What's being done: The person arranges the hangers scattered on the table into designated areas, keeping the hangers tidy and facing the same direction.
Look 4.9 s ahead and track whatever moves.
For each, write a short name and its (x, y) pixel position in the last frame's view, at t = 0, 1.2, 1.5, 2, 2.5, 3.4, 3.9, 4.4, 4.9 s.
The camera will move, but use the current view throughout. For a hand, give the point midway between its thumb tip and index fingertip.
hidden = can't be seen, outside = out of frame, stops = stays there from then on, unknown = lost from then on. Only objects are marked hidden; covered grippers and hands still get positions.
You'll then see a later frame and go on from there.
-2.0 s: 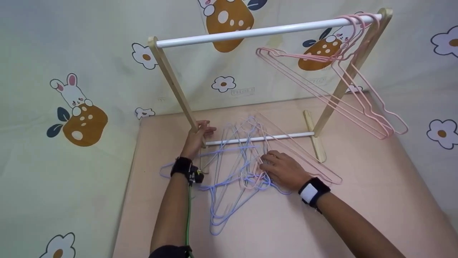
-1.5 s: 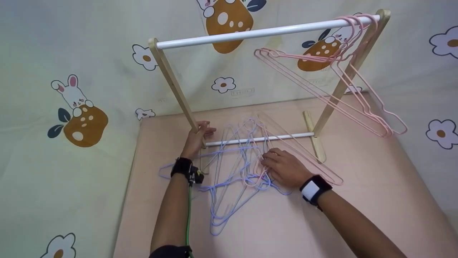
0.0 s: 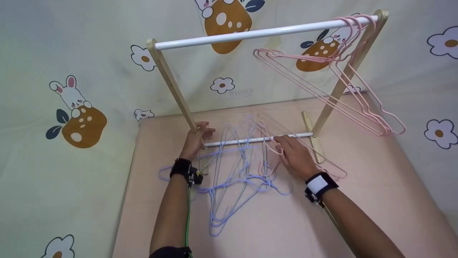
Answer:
pink wire hanger: (295, 148) (291, 141) (298, 144) (294, 137) (293, 130) (291, 124) (298, 115) (306, 107) (318, 88)
right hand: (273, 145) (283, 130) (281, 129) (283, 125) (285, 117) (279, 111) (287, 97) (297, 84) (315, 62)

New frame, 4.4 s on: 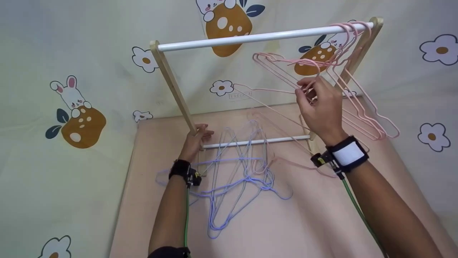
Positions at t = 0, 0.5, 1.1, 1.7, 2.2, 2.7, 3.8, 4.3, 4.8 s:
pink wire hanger: (304, 110) (315, 91) (328, 84) (327, 89) (325, 89) (315, 87) stops
right hand: (296, 87) (314, 65) (331, 50) (330, 52) (327, 56) (321, 68) (276, 140) (273, 150) (275, 151)

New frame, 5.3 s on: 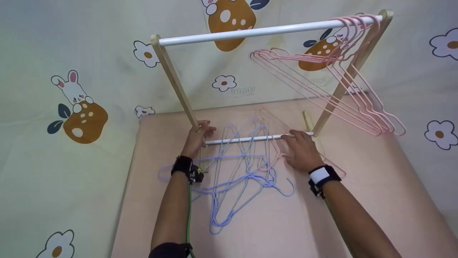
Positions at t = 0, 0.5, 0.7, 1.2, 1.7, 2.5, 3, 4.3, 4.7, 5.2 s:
pink wire hanger: (292, 144) (297, 145) (300, 145) (303, 145) (302, 146) (295, 146) (297, 141) (319, 85) (326, 76) (327, 72)
right hand: (281, 148) (285, 148) (286, 147) (290, 144) (288, 140) (281, 133) (284, 126) (314, 75) (320, 63) (321, 56)

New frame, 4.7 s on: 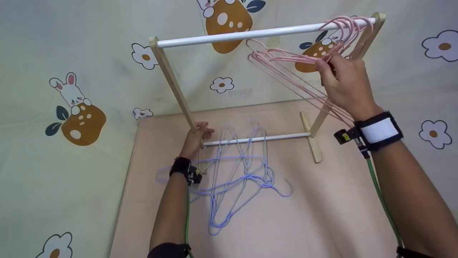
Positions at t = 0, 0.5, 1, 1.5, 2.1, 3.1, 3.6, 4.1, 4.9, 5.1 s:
pink wire hanger: (322, 77) (323, 74) (317, 81) (314, 84) (309, 86) stops
left hand: (204, 126) (204, 126) (203, 126) (203, 126) (203, 126) (197, 132) (201, 158) (236, 181) (239, 190) (237, 190)
right hand: (315, 64) (316, 57) (309, 62) (314, 66) (301, 100) (301, 142) (315, 127) (303, 121) (300, 118) (299, 119)

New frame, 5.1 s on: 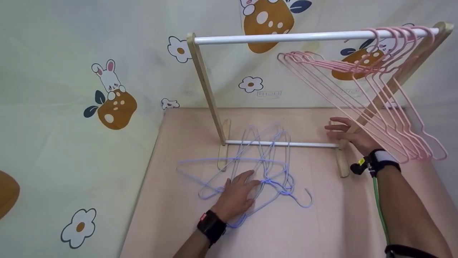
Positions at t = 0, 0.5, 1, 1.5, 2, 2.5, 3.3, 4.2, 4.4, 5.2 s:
blue wire hanger: (232, 172) (240, 171) (252, 169) (252, 169) (256, 169) (258, 169) (254, 168) (243, 132) (234, 123) (217, 89)
blue wire hanger: (255, 171) (264, 171) (274, 169) stops
pale blue wire hanger: (246, 176) (254, 174) (263, 172) stops
pale blue wire hanger: (268, 184) (277, 181) (288, 178) stops
left hand: (254, 193) (262, 191) (259, 181) (251, 190) (264, 192) (267, 190) (256, 164) (239, 121) (234, 111) (213, 66)

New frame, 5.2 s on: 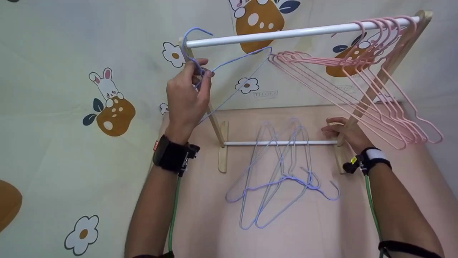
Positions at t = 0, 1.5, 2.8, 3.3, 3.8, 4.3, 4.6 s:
left hand: (206, 68) (203, 78) (271, 148) (283, 176) (285, 178) (288, 174) (287, 173)

